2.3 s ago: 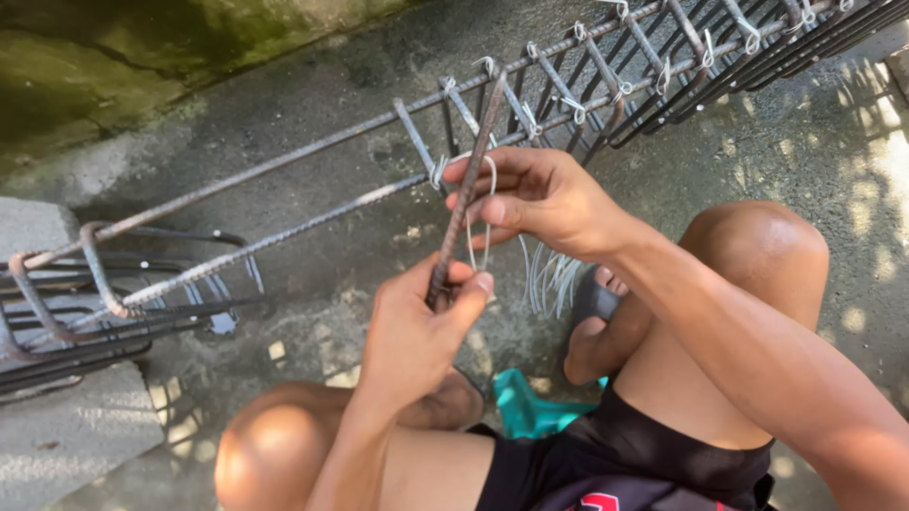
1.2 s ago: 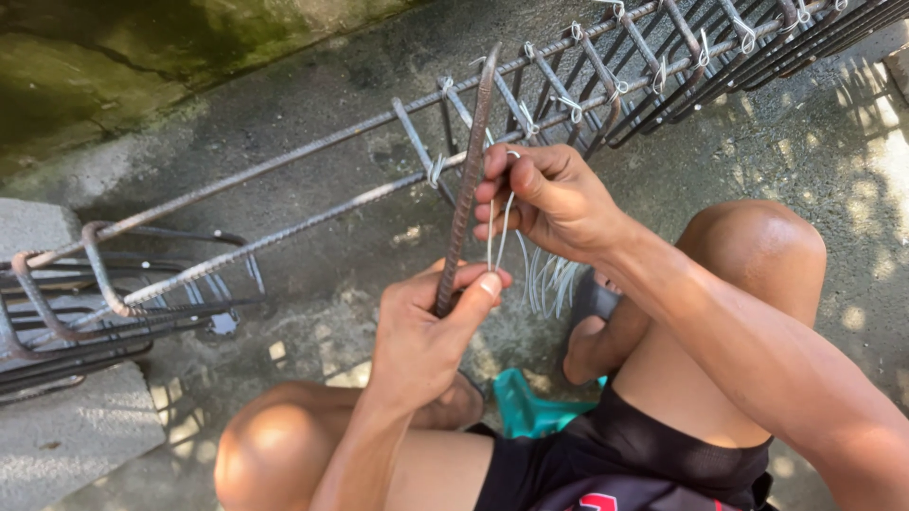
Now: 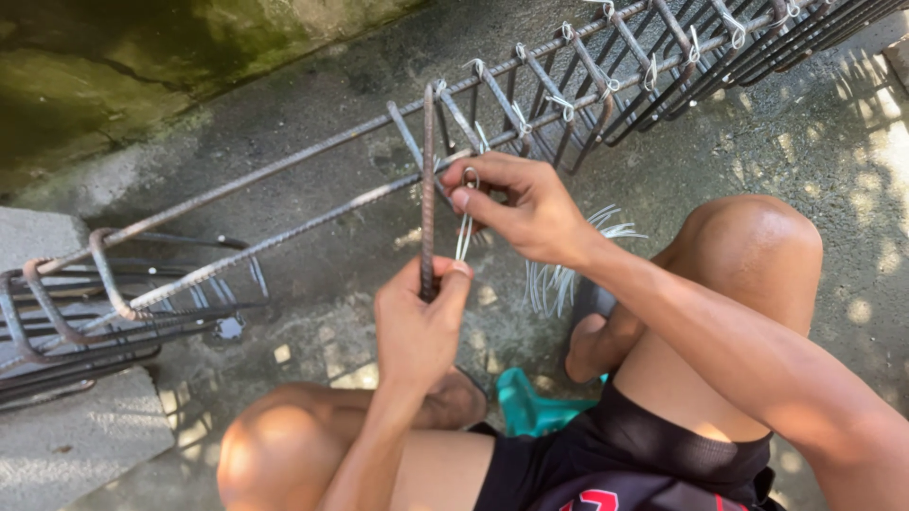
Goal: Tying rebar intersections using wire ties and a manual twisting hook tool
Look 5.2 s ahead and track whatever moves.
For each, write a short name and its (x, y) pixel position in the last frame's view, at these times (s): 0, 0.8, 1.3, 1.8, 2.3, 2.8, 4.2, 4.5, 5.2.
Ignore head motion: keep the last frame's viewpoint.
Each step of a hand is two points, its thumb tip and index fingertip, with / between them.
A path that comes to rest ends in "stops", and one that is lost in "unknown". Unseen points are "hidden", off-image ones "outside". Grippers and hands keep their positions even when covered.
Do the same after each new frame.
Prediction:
rusty rebar twisting hook: (428, 227) (388, 173) (296, 173) (262, 81) (357, 189) (367, 186) (297, 182) (263, 173) (258, 53)
folded silver tie wire: (466, 221) (469, 198) (436, 142) (406, 91) (416, 111) (430, 111) (399, 117) stops
left hand: (462, 267)/(466, 275) (448, 237)/(440, 216) (373, 194)/(372, 193) (268, 93)/(290, 71) (361, 214)/(371, 206) (366, 201)/(386, 190) (288, 205)/(291, 179) (244, 196)/(251, 178) (217, 48)/(250, 65)
right hand: (453, 191)/(444, 174) (452, 209)/(441, 193) (411, 240)/(411, 224) (395, 97)/(414, 101) (405, 110)/(413, 119) (418, 108)/(428, 117) (389, 161)/(403, 161) (387, 158)/(403, 162) (387, 166)/(405, 173)

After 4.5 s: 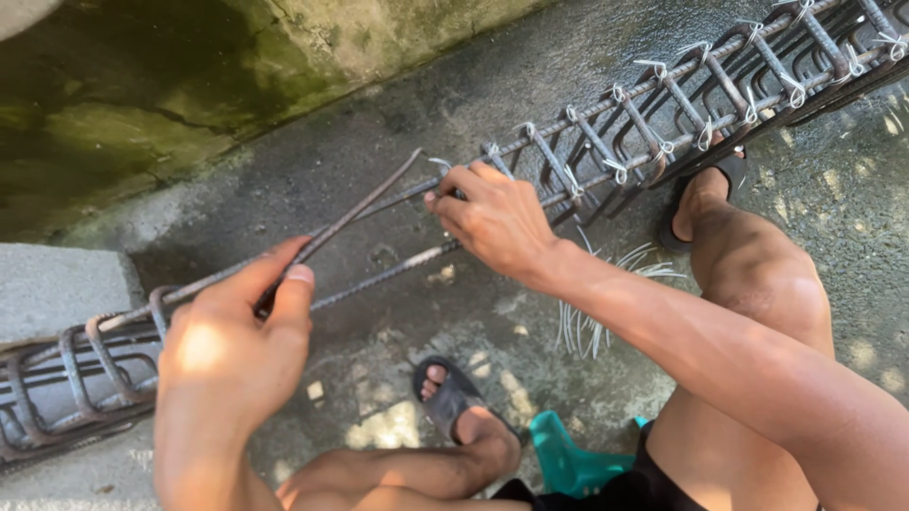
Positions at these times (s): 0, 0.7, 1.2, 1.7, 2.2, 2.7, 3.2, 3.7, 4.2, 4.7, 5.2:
rusty rebar twisting hook: (315, 244) (318, 136) (357, 137) (371, 110) (318, 224) (285, 226) (285, 157) (273, 110) (285, 199) (331, 273) (392, 295)
left hand: (300, 274)/(302, 245) (282, 142)/(307, 142) (332, 163)/(342, 133) (283, 134)/(306, 180) (292, 257)/(305, 215) (283, 247)/(293, 210) (269, 140)/(217, 156) (262, 81)/(188, 85) (265, 184)/(200, 261) (311, 287)/(331, 339) (400, 320)/(423, 330)
right hand: (430, 208)/(445, 210) (429, 215)/(447, 221) (434, 213)/(446, 156) (430, 212)/(435, 154) (417, 194)/(430, 161) (430, 173)/(430, 165) (423, 158)/(433, 166) (428, 158)/(442, 171) (424, 159)/(460, 166) (427, 154)/(452, 169) (427, 152)/(439, 163)

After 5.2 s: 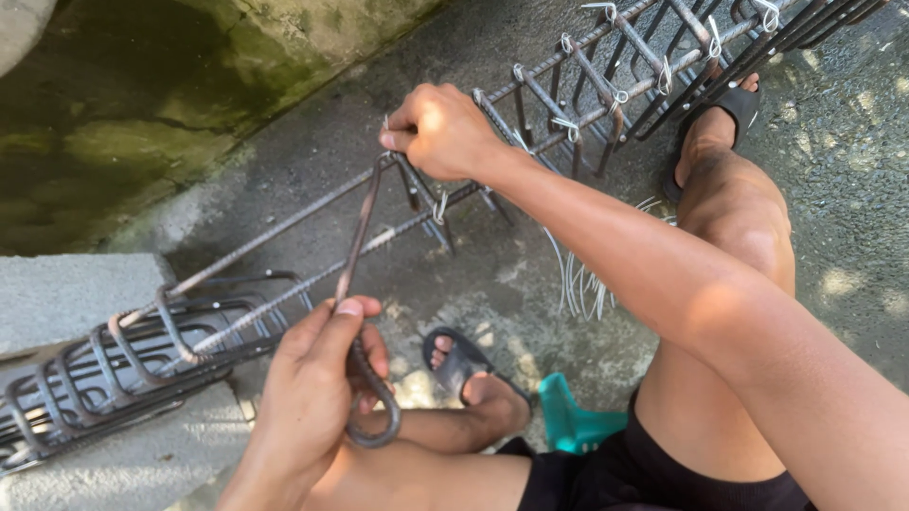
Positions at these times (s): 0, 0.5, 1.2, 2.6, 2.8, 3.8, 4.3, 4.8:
rusty rebar twisting hook: (345, 281) (398, 285) (498, 265) (502, 267) (485, 276) (442, 289) (467, 278) (467, 279)
folded silver tie wire: (386, 142) (390, 142) (398, 142) (394, 153) (386, 156) (372, 181) stops
left hand: (353, 304)/(380, 311) (416, 299)/(436, 297) (530, 263)/(542, 272) (540, 278)/(546, 279) (513, 287)/(521, 284) (459, 295)/(484, 291) (485, 294)/(505, 292) (488, 297)/(505, 295)
right hand: (386, 139)/(402, 148) (387, 137)/(416, 144) (386, 138)/(397, 144) (407, 131)/(422, 127) (422, 122)/(429, 114) (439, 178)/(423, 114) (437, 183)/(421, 116) (441, 189)/(426, 122)

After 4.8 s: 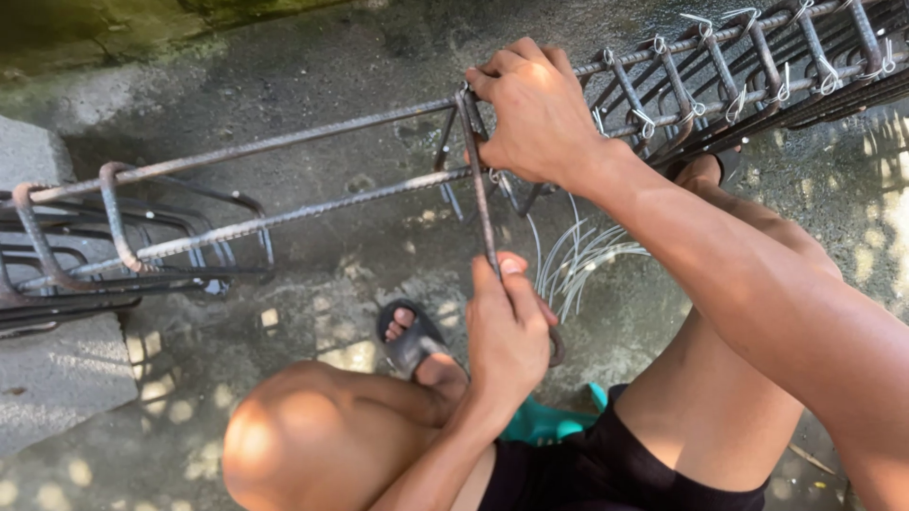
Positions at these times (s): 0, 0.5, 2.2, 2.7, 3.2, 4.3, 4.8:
rusty rebar twisting hook: (489, 244) (459, 239) (93, 310) (61, 326) (90, 349) (34, 366) (158, 311)
rectangular rebar stirrup: (115, 220) (115, 220) (157, 221) (168, 222) (158, 215) (182, 206) (190, 206)
left hand: (510, 266)/(523, 270) (493, 266)/(504, 267) (137, 363)/(127, 328) (137, 378)/(124, 342) (165, 425)/(149, 397) (114, 416)/(131, 388) (183, 363)/(221, 349)
right hand: (467, 148)/(471, 72) (463, 130)/(469, 57) (215, 298)/(221, 259) (240, 275)/(241, 283) (242, 282)/(246, 270) (262, 262)/(270, 246) (260, 267)/(268, 254)

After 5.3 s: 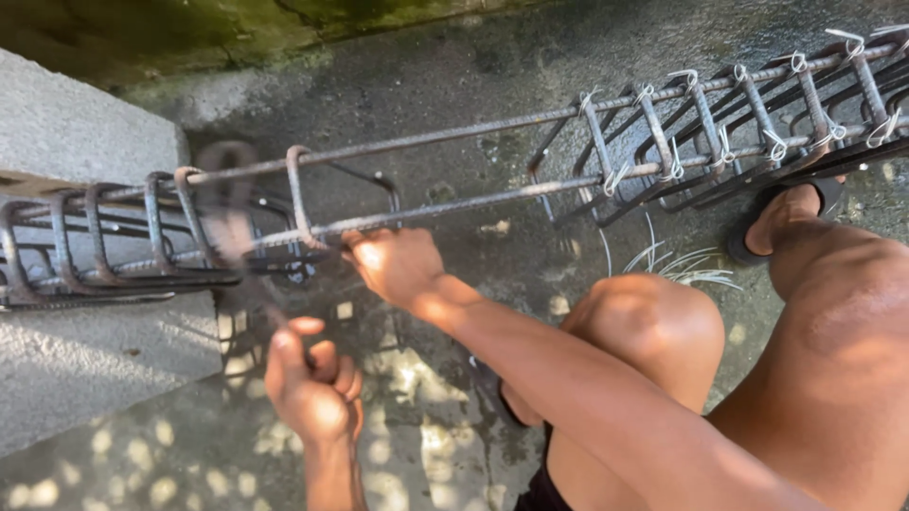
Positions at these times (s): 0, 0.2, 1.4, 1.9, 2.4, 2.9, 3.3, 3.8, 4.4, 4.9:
rusty rebar twisting hook: (259, 287) (230, 292) (262, 281) (246, 309) (248, 368) (280, 340) (317, 331) (230, 304) (270, 274) (286, 299)
rectangular rebar stirrup: (297, 196) (300, 195) (303, 197) (314, 197) (317, 187) (310, 190) (322, 188) (324, 187) (339, 183) (343, 180)
left hand: (282, 337)/(316, 331) (278, 341)/(312, 335) (293, 330)/(324, 345) (283, 354)/(313, 366) (299, 409)/(335, 420) (326, 389)/(360, 400) (345, 384)/(370, 399) (281, 353)/(326, 361) (291, 316)/(325, 344) (308, 351)/(338, 376)
right hand: (346, 255)/(351, 243) (344, 256)/(349, 244) (342, 257)/(355, 253) (351, 252)/(364, 244) (359, 249)/(370, 239) (362, 248)/(374, 237) (367, 244)/(376, 234) (378, 241)/(383, 233) (386, 244)/(385, 232) (403, 241)/(394, 233)

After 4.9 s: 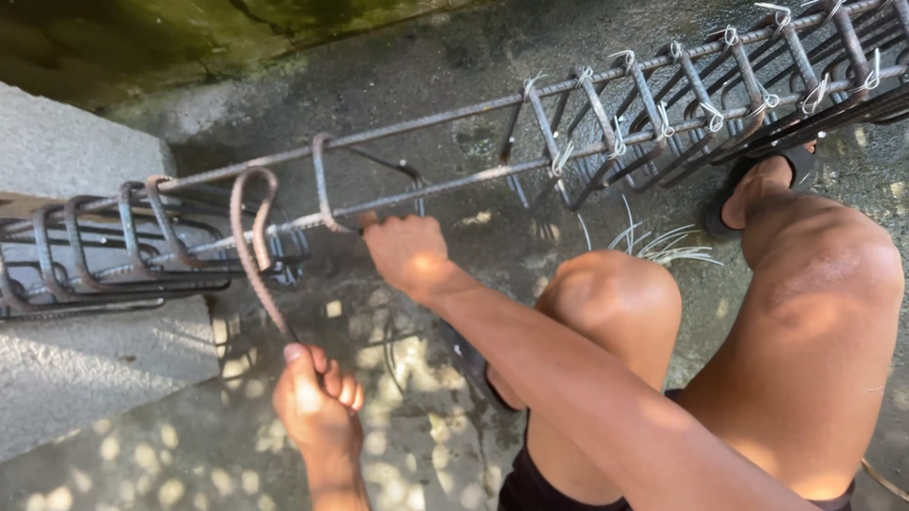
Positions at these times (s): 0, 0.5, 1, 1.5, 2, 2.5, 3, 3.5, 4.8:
rusty rebar twisting hook: (267, 301) (267, 340) (320, 327) (293, 343) (43, 286) (264, 251) (222, 253) (273, 236) (326, 340)
rectangular rebar stirrup: (321, 183) (324, 187) (329, 184) (331, 184) (332, 183) (346, 180) (338, 177) (349, 173) (350, 171)
left hand: (291, 351)/(323, 373) (309, 386)/(348, 405) (344, 372)/(369, 406) (334, 394)/(364, 425) (106, 341)/(168, 316) (273, 292)/(306, 303) (247, 298)/(280, 308) (277, 284)/(310, 296) (356, 390)/(389, 395)
right hand: (385, 240)/(376, 232) (391, 241)/(376, 225) (394, 249)/(383, 240) (379, 243)/(372, 221) (390, 237)/(385, 218) (391, 237)/(396, 225) (391, 235)/(396, 226) (391, 235)/(393, 221) (398, 236)/(401, 221)

